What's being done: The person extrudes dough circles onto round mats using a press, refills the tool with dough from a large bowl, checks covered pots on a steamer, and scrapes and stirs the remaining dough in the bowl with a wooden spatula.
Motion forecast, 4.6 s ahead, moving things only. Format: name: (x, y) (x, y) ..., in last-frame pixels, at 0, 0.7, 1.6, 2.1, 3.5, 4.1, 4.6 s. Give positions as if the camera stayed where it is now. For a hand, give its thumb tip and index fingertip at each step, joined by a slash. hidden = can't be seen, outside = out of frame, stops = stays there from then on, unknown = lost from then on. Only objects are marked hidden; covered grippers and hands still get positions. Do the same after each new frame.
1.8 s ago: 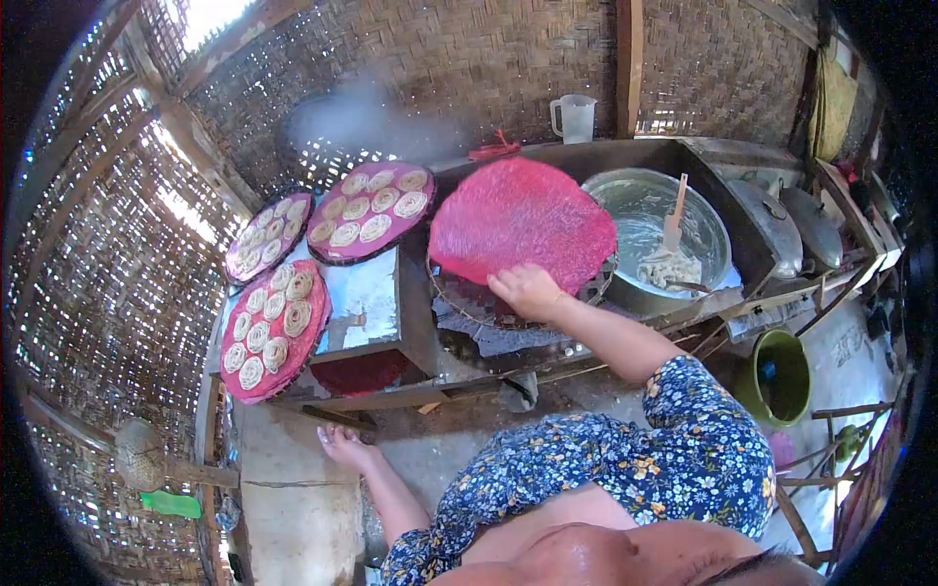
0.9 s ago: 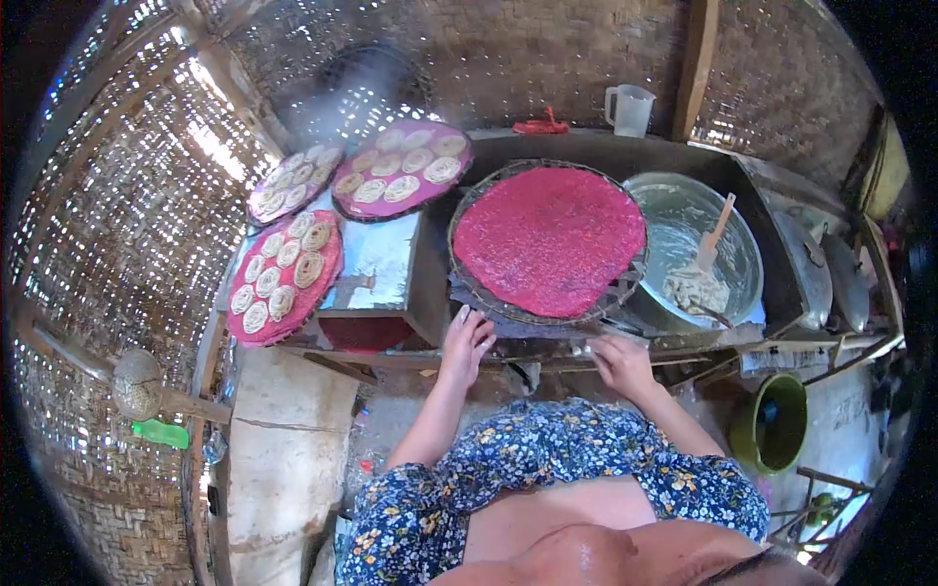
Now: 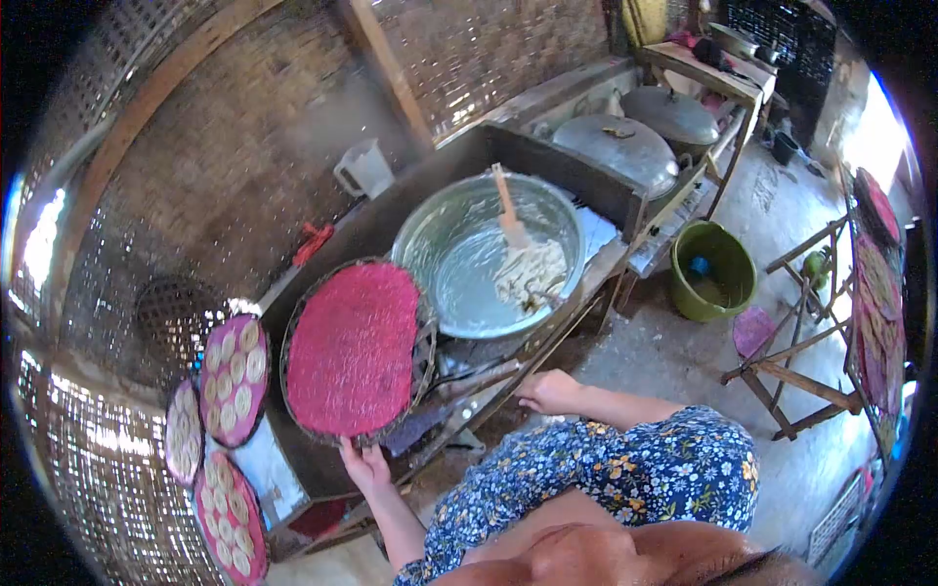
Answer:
woven bamboo lattice tray: (359, 352) (352, 351) (386, 304) stops
dull metal lid with red-tipped handle: (670, 114) (670, 114) (670, 114) (670, 114) (670, 118) (688, 84) (748, 112)
left hand: (343, 437)/(340, 429) (336, 438)/(338, 431) (669, 191)/(662, 169) (650, 173)/(632, 151) (622, 176)/(596, 165) stops
right hand: (524, 405)/(523, 397) (622, 416)/(620, 410) (731, 303)/(727, 298) (740, 211)/(738, 208) (670, 89)/(668, 88) (700, 52)/(700, 57) (763, 81)/(764, 85)

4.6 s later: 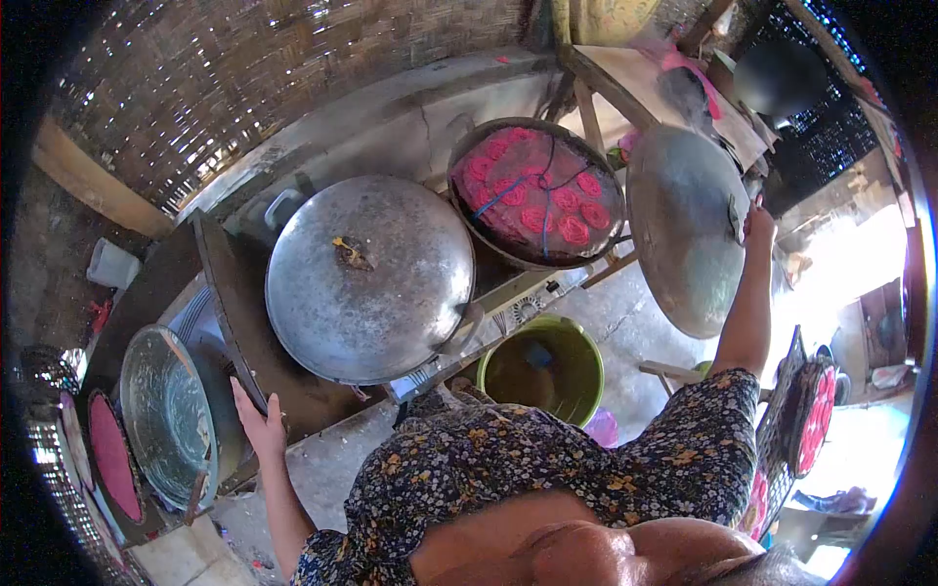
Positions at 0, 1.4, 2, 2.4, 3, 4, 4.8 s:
dull metal lid with red-tipped handle: (689, 230) (631, 351) (689, 297) (629, 210) (535, 186) (514, 197) (514, 197)
right hand: (752, 198)/(748, 206) (675, 338)/(673, 342) (743, 278)/(744, 276) (676, 165)/(679, 161) (555, 129)/(561, 125) (454, 103)/(453, 79) (150, 499)/(140, 487)

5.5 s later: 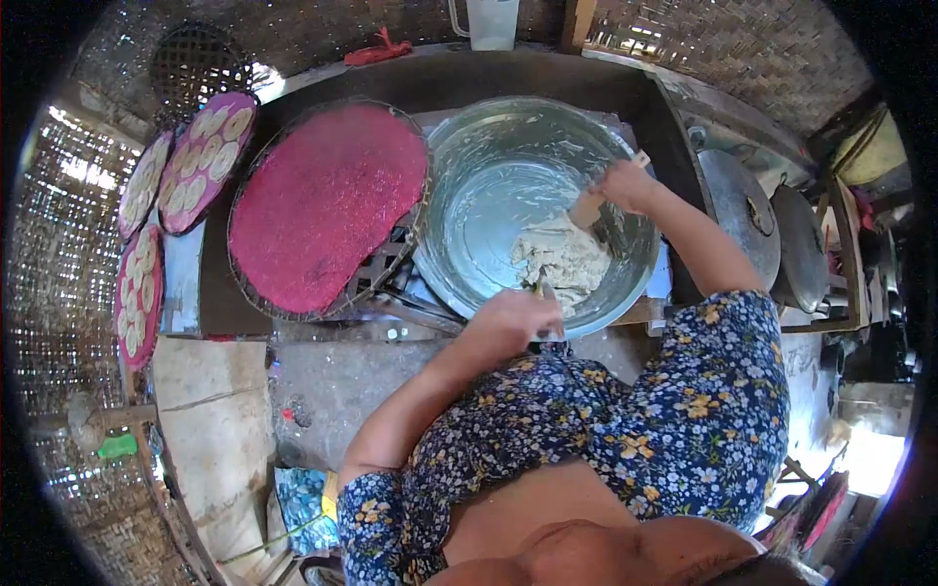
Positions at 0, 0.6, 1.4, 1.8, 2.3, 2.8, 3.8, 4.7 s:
wooden spatula: (604, 193) (658, 216) (547, 326) (576, 302) (570, 257) (626, 238) (619, 251) (551, 283)
knife with brown handle: (544, 293) (484, 238) (488, 332) (488, 260) (481, 230) stops
large metal dough bowl: (536, 217) (539, 223) (557, 241) stops
left hand: (544, 331)/(563, 321) (499, 210)/(497, 205) (461, 376)/(493, 374) (464, 323)/(482, 312) (489, 263)/(498, 244) (483, 267)/(488, 250) (493, 271)/(495, 254) (489, 265)/(488, 247)
right hand: (613, 197)/(600, 191) (650, 247)/(667, 233) (562, 352)/(560, 333) (591, 297)/(592, 295) (579, 264)/(580, 260) (634, 237)/(637, 234) (626, 256)/(625, 255) (546, 313)/(547, 313)

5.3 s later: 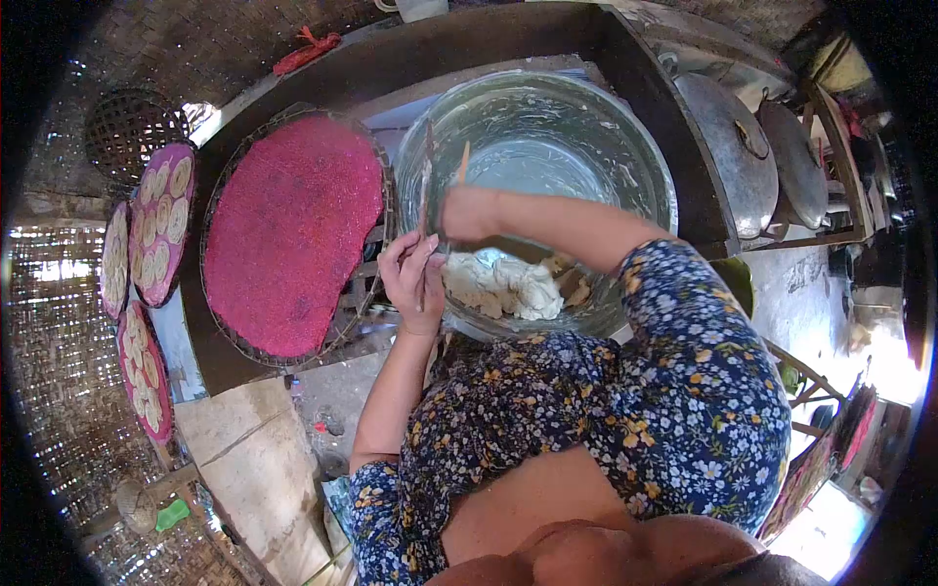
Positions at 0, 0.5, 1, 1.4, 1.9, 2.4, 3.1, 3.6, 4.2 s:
wooden spatula: (460, 188) (490, 231) (496, 240) (497, 205) (617, 245) (575, 263) (575, 246) (609, 218) (588, 233)
knife with brown handle: (425, 205) (429, 225) (435, 221) (436, 224) (437, 206) stops
left hand: (436, 252)/(432, 239) (438, 247)/(433, 232) (446, 245)/(440, 229) (448, 242)/(444, 228) (458, 240)/(453, 225) stops
right hand: (460, 234)/(459, 223) (488, 293)/(482, 283) (487, 278)/(483, 271) (479, 246)/(484, 241) (601, 264)/(590, 252) (575, 269)/(581, 269) (580, 260)/(581, 251) (613, 242)/(613, 237) (574, 261)/(576, 259)

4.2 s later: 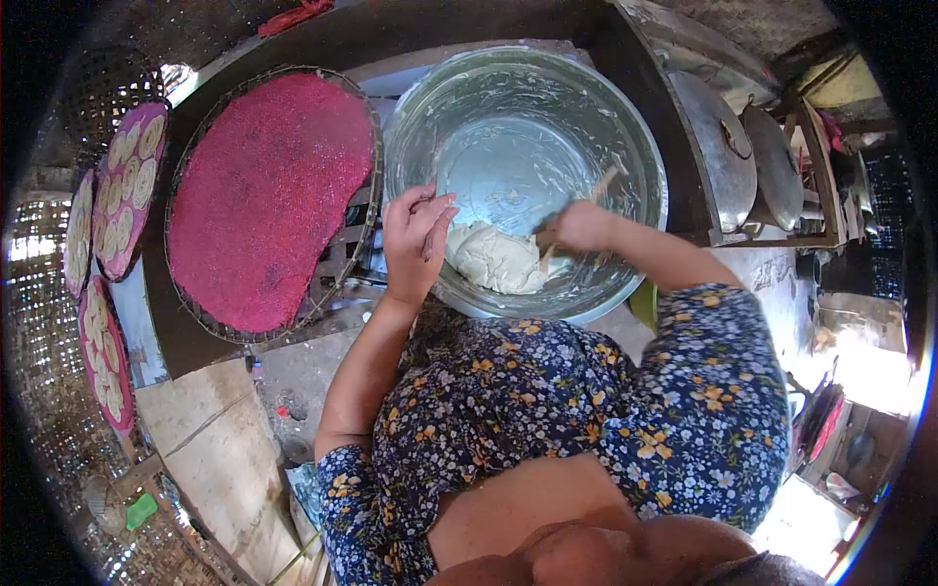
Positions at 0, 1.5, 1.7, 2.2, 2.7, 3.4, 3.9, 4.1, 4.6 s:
empty pink round mat: (268, 201) (268, 201) (268, 201) (268, 201) (268, 201) (435, 112) (489, 226) (477, 238) (464, 275)
wooden spatula: (576, 218) (577, 211) (550, 211) (546, 225) (569, 261) (726, 148) (578, 161) (500, 222) (494, 248)
knife with brown handle: (432, 179) (253, 314) (282, 336) (407, 270) (527, 238) (702, 143) (590, 188) (508, 228) (497, 250)
large metal dough bowl: (525, 185) (501, 204) (509, 209) (519, 198) stops
left hand: (449, 213)/(450, 197) (445, 208)/(441, 194) (444, 207)/(441, 192) (469, 178)/(468, 163) (425, 251)/(422, 199) (436, 239)/(449, 208) (488, 286)/(487, 284) (502, 296)/(491, 294) (443, 290)/(444, 265)
right hand: (560, 246)/(561, 244) (577, 195)/(586, 193) (541, 188)/(552, 188) (554, 204)/(549, 190) (531, 182)/(529, 160) (650, 123)/(646, 114) (553, 176)/(549, 152) (521, 219)/(508, 199) (517, 207)/(498, 185)

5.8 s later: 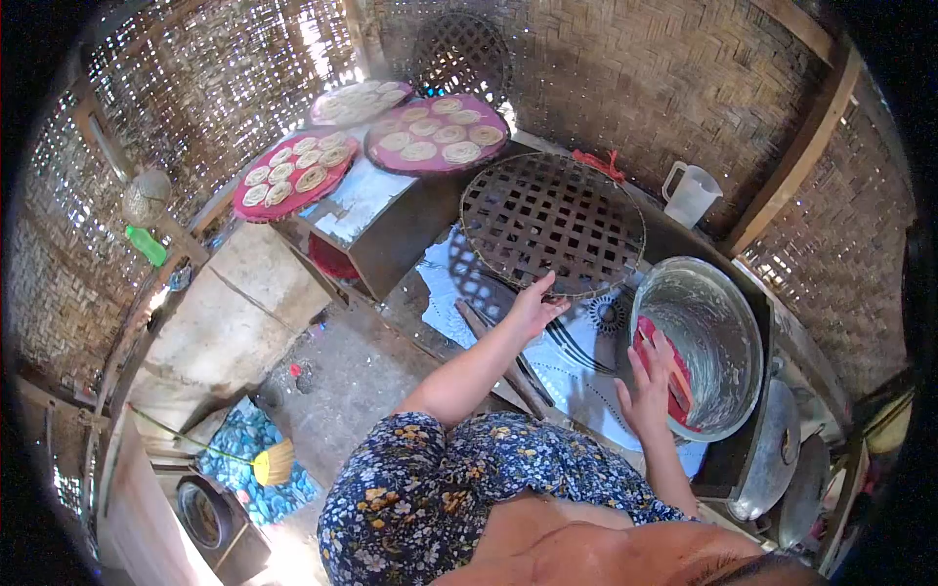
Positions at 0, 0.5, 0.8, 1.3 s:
woven bamboo lattice tray: (553, 224) (596, 240) (673, 254) (695, 269)
left hand: (550, 277)/(556, 280) (569, 292)/(572, 292) (597, 318)/(603, 314) (438, 314)/(451, 304)
right hand: (621, 385)/(632, 351) (668, 309)/(650, 297) (738, 316)/(737, 299) (731, 299)/(730, 290)

